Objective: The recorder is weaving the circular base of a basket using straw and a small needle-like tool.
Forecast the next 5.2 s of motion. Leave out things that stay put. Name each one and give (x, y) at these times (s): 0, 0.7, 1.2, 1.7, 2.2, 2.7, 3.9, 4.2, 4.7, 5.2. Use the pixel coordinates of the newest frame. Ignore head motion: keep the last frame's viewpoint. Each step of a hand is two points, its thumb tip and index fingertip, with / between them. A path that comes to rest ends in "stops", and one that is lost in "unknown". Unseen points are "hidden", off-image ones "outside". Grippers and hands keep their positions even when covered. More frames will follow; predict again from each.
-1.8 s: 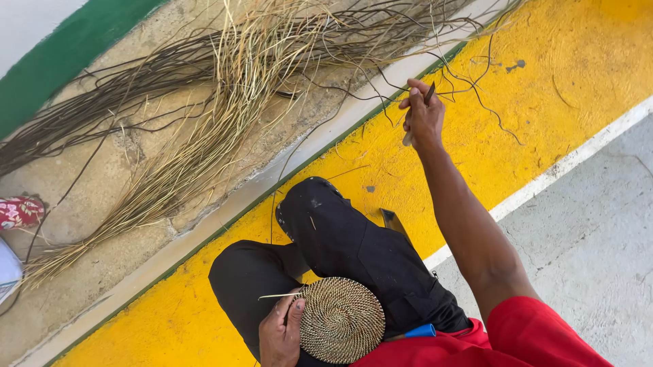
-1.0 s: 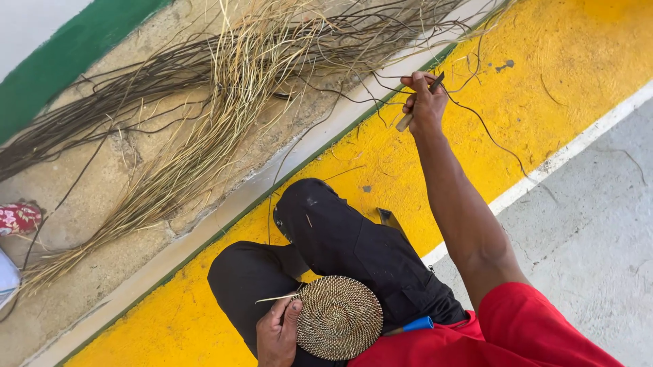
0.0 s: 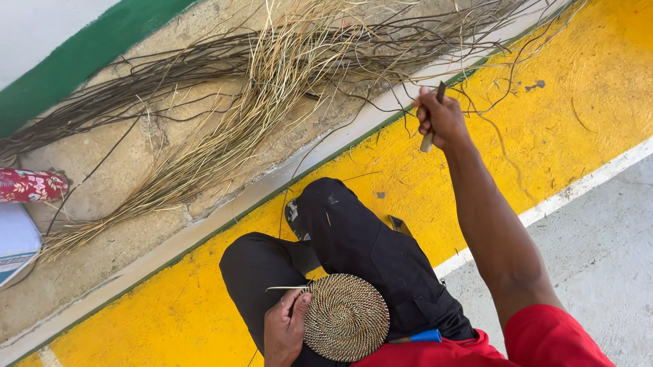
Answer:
small knife with wooden handle: (434, 116) (400, 26) hidden hidden hidden hidden hidden hidden (445, 136) (458, 131)
wavy dark vine strand: (493, 106) (499, 93) (499, 93) (499, 93) (499, 93) (499, 93) (499, 93) (499, 93) (496, 100) (505, 98)
left hand: (308, 292)/(305, 289) (308, 293)/(307, 289) (306, 294)/(306, 290) (304, 292)/(301, 287) (304, 293)/(302, 286) (303, 298)/(303, 292) (301, 290)/(299, 285) (302, 290)/(298, 285) (301, 294)/(298, 290) (296, 289)/(290, 284)
right hand: (426, 85)/(422, 105) (393, 27)/(382, 14) (417, 48)/(407, 28) (407, 66)/(401, 50) (410, 57)/(418, 58) (507, 86)/(515, 85) (420, 199)/(415, 192) (401, 157)/(397, 148) (452, 103)/(441, 107) (466, 99)/(463, 98)

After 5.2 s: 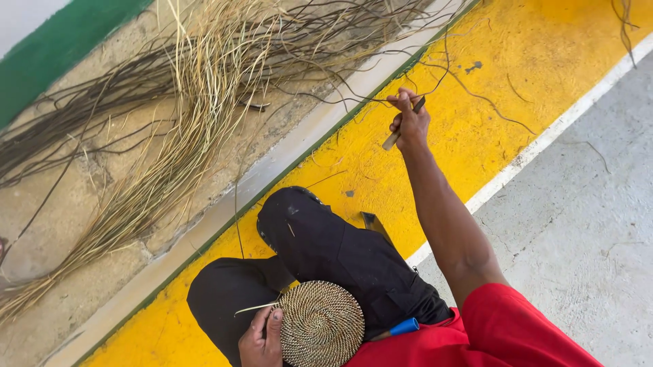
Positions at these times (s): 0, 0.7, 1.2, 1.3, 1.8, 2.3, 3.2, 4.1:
round woven basket base: (319, 325) (312, 306) (315, 311) (314, 314) (317, 319) (317, 322) stops
small knife with wooden handle: (404, 123) (423, 149) (427, 140) (428, 140) (411, 113) (399, 90) (388, 80) (365, 77)
wavy dark vine strand: (437, 87) (453, 117) (457, 102) (456, 103) (457, 100) (459, 107) stops
left hand: (278, 310)/(271, 305) (270, 296)/(265, 291) (274, 300)/(267, 296) (273, 302)/(268, 297) (275, 307)/(269, 301) (272, 309)/(268, 303) (276, 310)/(273, 304) (278, 310)/(276, 306)
right hand: (404, 92)/(402, 90) (428, 122)/(426, 118) (426, 111)/(422, 114) (425, 110)/(419, 117) (405, 85)/(396, 85) (394, 62)/(386, 63) (375, 48)/(373, 59) (345, 73)/(345, 66)

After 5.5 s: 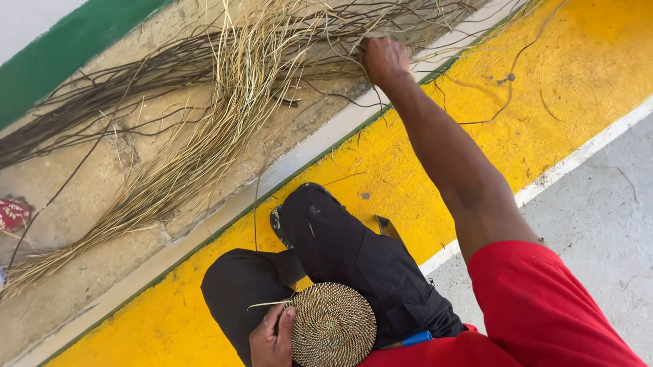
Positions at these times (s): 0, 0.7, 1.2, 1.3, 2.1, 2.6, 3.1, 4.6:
round woven basket base: (331, 326) (333, 317) (331, 305) (330, 304) (332, 299) (326, 299) (331, 308) (278, 316)
small knife with wooden handle: hidden (402, 68) (412, 89) (415, 88) (437, 80) hidden hidden hidden
long thin brown straw strand: hidden hidden (456, 70) (462, 70) (491, 66) hidden hidden hidden
left hand: (289, 308)/(285, 303) (292, 300)/(286, 292) (292, 288)/(287, 282) (292, 287)/(286, 281) (294, 284)/(285, 276) (289, 283)/(282, 277) (295, 288)/(288, 283) (225, 325)/(222, 308)
right hand: (366, 52)/(369, 55) (389, 52)/(396, 49) (397, 82)/(402, 83) (402, 81)/(403, 82) (425, 72)/(426, 75) (462, 74)/(463, 73) (417, 103)/(418, 92) (464, 256)/(453, 243)

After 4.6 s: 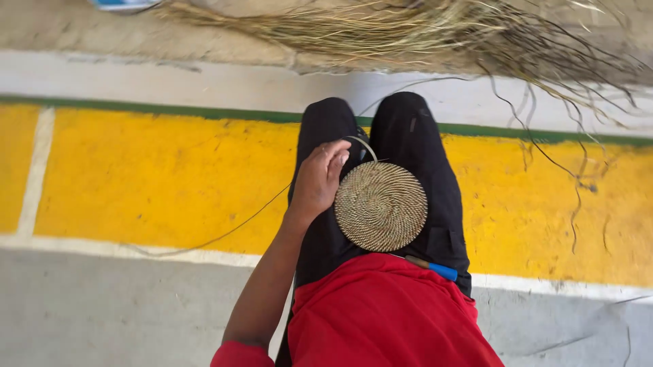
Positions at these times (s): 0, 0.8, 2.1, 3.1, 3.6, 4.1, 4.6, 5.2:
small knife with wooden handle: hidden (451, 219) (484, 202) (426, 199) (426, 197) (419, 207) (440, 179) (403, 196)
long thin brown straw strand: hidden (257, 161) (369, 190) (407, 164) (403, 162) (403, 169) (421, 148) (392, 169)
left hand: (342, 154)/(344, 144) (192, 153)/(209, 157) (369, 198)/(378, 194) (375, 230)/(379, 226) (354, 229)/(361, 231) (370, 222)/(368, 219) (351, 223)/(351, 222) (356, 215)/(361, 220)
right hand: (580, 203)/(575, 191) (430, 225)/(425, 213) (444, 187)/(437, 186) (399, 189)/(388, 174) (400, 181)/(388, 171) (395, 186)/(383, 182) (411, 163)/(401, 155) (380, 183)/(366, 169)

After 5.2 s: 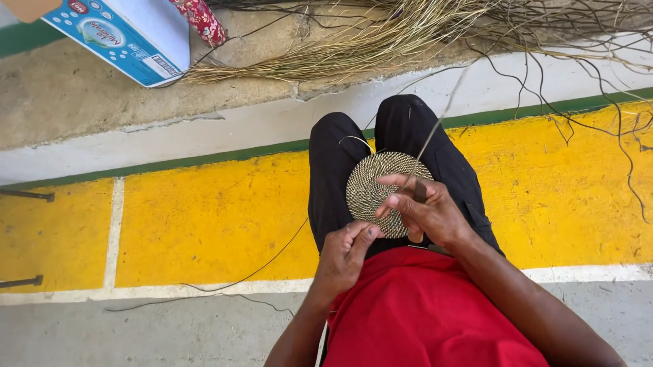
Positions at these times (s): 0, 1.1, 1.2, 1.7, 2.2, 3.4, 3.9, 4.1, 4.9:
small knife with wooden handle: (418, 207) (454, 176) (458, 176) (425, 194) (431, 198) (442, 193) (471, 174) (469, 180) (451, 179)
long thin brown straw strand: (403, 183) (411, 179) (411, 181) (402, 183) (408, 184) (415, 201) (422, 189) (428, 199) (416, 178)
left hand: (373, 227)/(381, 234) (372, 228)/(378, 238) (372, 228)/(377, 231) (391, 212)/(395, 207) (388, 225)/(399, 236) (380, 250)/(392, 268) (375, 240)/(384, 247) (368, 233)/(378, 235) (394, 225)/(402, 219)
right hand: (393, 198)/(380, 187) (437, 155)/(426, 146) (440, 153)/(429, 149) (396, 194)/(388, 179) (403, 187)/(391, 176) (429, 182)/(415, 178) (443, 160)/(434, 153) (455, 163)/(444, 155) (431, 155)/(419, 156)

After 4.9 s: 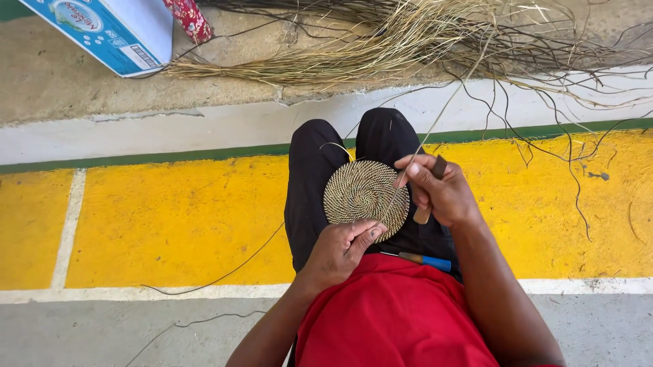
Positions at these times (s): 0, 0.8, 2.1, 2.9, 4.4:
small knife with wooden handle: (431, 190) (435, 192) (419, 201) (459, 185) (430, 204)
long thin brown straw strand: (399, 187) (401, 185) (407, 174) (425, 195) (404, 194)
left hand: (376, 231)/(383, 225) (376, 210)/(378, 201) (396, 217)/(404, 224) (398, 246)/(408, 246) (379, 219)/(391, 236)
right hand: (414, 166)/(402, 165) (421, 168)/(413, 163) (403, 178)/(389, 175) (470, 149)/(456, 145) (416, 185)/(409, 175)

